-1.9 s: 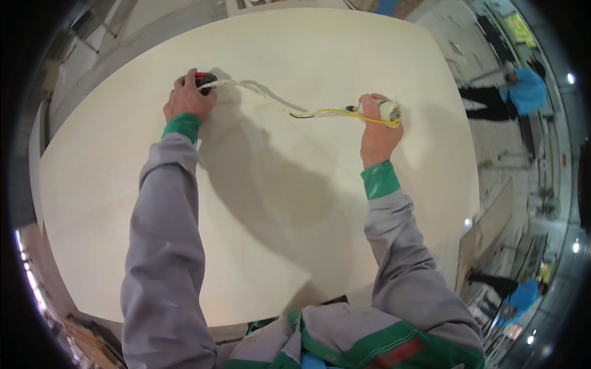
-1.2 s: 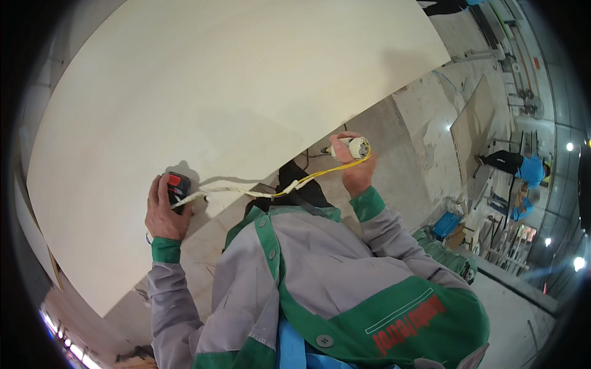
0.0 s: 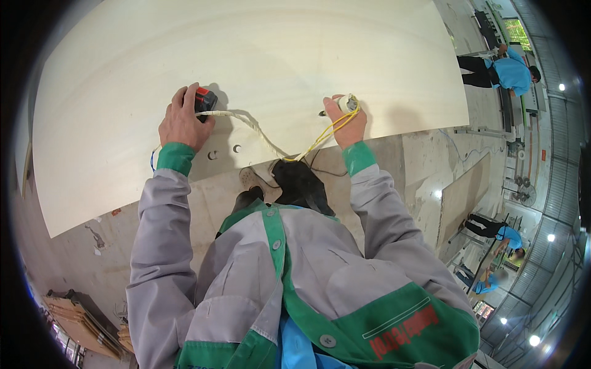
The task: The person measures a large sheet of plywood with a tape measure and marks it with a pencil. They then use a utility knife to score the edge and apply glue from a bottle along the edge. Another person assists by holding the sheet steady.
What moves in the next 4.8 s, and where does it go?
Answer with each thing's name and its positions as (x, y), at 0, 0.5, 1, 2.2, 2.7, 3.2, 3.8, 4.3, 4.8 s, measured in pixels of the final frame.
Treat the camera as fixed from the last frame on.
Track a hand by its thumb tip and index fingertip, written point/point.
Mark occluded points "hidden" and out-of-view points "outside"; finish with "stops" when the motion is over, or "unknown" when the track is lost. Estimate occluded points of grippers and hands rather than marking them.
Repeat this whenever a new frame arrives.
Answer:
black and red battery pack: (204, 102) (207, 104) (209, 107) (217, 109) stops
white taped rotary motor tool with cable: (344, 105) (342, 107) (344, 100) (338, 71) (332, 68) (323, 66) (317, 59) (320, 47) (313, 49)
left hand: (205, 118)/(195, 85) (210, 120)/(197, 90) (213, 120)/(200, 93) (223, 121)/(206, 98) (223, 120)/(208, 100) (224, 118)/(208, 99) stops
right hand: (324, 101)/(332, 102) (324, 107)/(331, 107) (325, 100)/(331, 98) (321, 69)/(327, 70) (315, 64)/(321, 67) (308, 63)/(314, 66) (300, 58)/(309, 62) (302, 47)/(310, 49) (297, 46)/(307, 45)

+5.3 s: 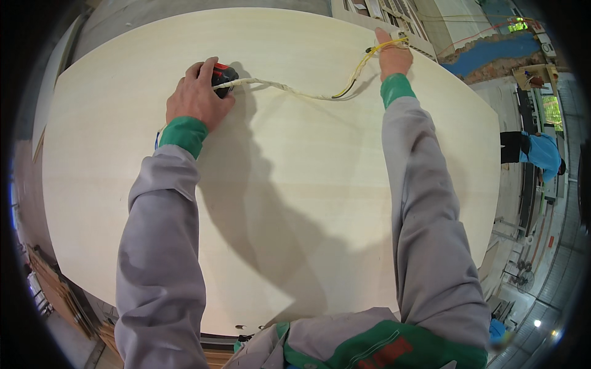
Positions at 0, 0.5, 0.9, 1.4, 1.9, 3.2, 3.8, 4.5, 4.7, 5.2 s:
black and red battery pack: (223, 78) (222, 78) (221, 77) (227, 146) (142, 271) (142, 263) (138, 247) (140, 251) (140, 251) (142, 245)
white taped rotary motor tool with cable: (392, 42) (392, 24) (423, 66) (363, 287) (278, 343) (259, 334) (250, 318) (260, 298) (260, 283) (259, 270)
left hand: (224, 94)/(212, 62) (223, 92)/(213, 61) (222, 90)/(211, 58) (226, 164)/(223, 125) (145, 280)/(139, 258) (145, 272)/(133, 249) (142, 258)/(128, 234) (145, 261)/(129, 239) (146, 261)/(130, 239) (147, 255)/(132, 232)
right hand: (377, 28)/(387, 37) (368, 16)/(380, 28) (407, 49)/(415, 50) (353, 274)/(364, 269) (265, 334)/(274, 331) (239, 326)/(250, 321) (232, 314)/(242, 309) (237, 292)/(249, 288) (241, 277)/(252, 277) (240, 263)/(252, 262)

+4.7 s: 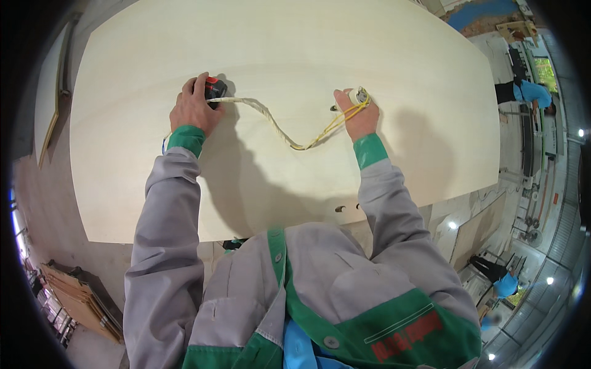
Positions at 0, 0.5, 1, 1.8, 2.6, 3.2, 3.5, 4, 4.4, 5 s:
black and red battery pack: (214, 91) (215, 89) (215, 87) (215, 86) (217, 88) (217, 86) (217, 87) (216, 88) (215, 88) (220, 180)
white taped rotary motor tool with cable: (356, 99) (354, 85) (355, 65) (355, 46) (338, 43) (330, 29) (333, 23) (330, 8) (356, 58) (330, 255)
left hand: (217, 106)/(206, 75) (217, 103)/(207, 74) (218, 101)/(207, 73) (218, 102)/(206, 74) (219, 102)/(208, 77) (219, 96)/(207, 75) (219, 99)/(207, 76) (218, 100)/(206, 78) (219, 98)/(206, 75) (217, 192)/(218, 165)
right hand: (338, 94)/(346, 97) (337, 78)/(344, 83) (338, 59)/(343, 66) (335, 39)/(340, 46) (323, 33)/(334, 41) (313, 23)/(325, 27) (316, 16)/(330, 20) (308, 7)/(320, 10) (340, 45)/(347, 45) (323, 246)/(329, 241)

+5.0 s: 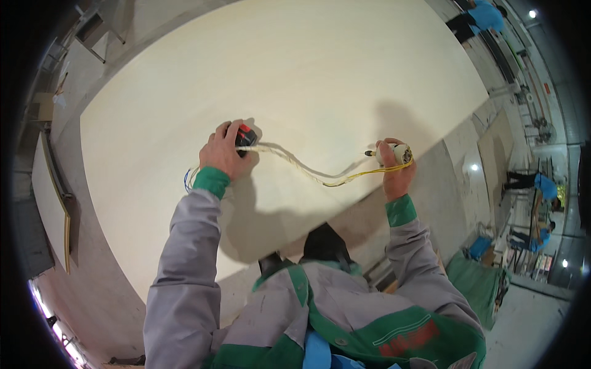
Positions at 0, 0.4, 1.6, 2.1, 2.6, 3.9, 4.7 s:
black and red battery pack: (244, 138) (208, 253) (199, 248) (199, 246) (199, 243) stops
white taped rotary motor tool with cable: (394, 154) (351, 218) (316, 210) (309, 195) (301, 191) (293, 155) (279, 144)
left hand: (244, 153)/(237, 122) (212, 266)/(201, 239) (208, 258)/(186, 237) (209, 255)/(185, 236) (210, 251)/(186, 234) stops
right hand: (383, 144)/(385, 142) (337, 213)/(343, 208) (293, 219)/(301, 211) (286, 205)/(296, 201) (282, 195)/(293, 192) (270, 164)/(282, 159) (258, 148)/(271, 143)

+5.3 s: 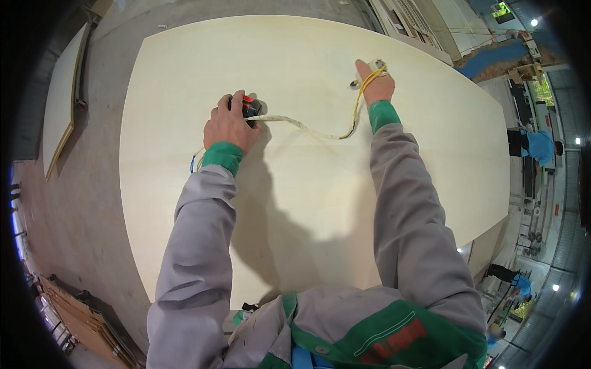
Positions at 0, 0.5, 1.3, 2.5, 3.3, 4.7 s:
black and red battery pack: (251, 109) (250, 109) (247, 108) (252, 95) (209, 299) (186, 295)
white taped rotary motor tool with cable: (372, 71) (364, 64) (356, 43) (430, 116) (350, 339) (294, 323)
left hand: (253, 126)/(241, 95) (254, 124)/(240, 94) (251, 124)/(237, 92) (258, 118)/(242, 84) (207, 311)/(209, 291) (190, 304)/(176, 284)
right hand: (355, 64)/(361, 71) (349, 55)/(358, 65) (341, 34)/(353, 43) (428, 105)/(420, 100) (340, 337)/(345, 330) (276, 322)/(285, 316)

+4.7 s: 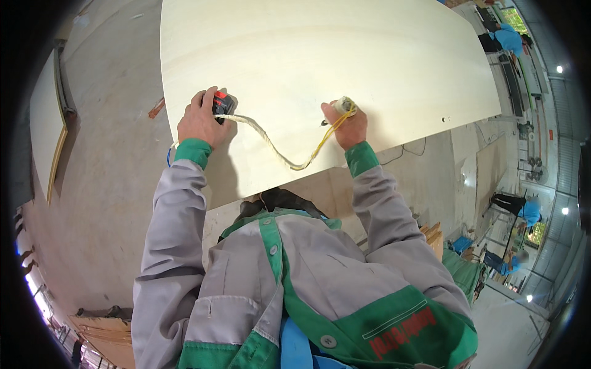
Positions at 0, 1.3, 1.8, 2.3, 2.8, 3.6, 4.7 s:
black and red battery pack: (222, 105) (225, 103) (227, 101) (227, 102) (228, 101) (231, 101) (233, 100)
white taped rotary motor tool with cable: (342, 108) (326, 88) (329, 73) (319, 65) (309, 61) (301, 50) (288, 42)
left hand: (224, 121)/(214, 89) (228, 116)/(213, 90) (229, 114)/(215, 91) (229, 114)/(216, 93) (232, 113)/(217, 92) (235, 112)/(220, 92) (238, 110)/(223, 91)
right hand: (324, 105)/(330, 108) (313, 86)/(318, 89) (307, 74)/(315, 80) (301, 64)/(309, 71) (294, 58)/(304, 63) (284, 48)/(297, 53) (273, 42)/(287, 43)

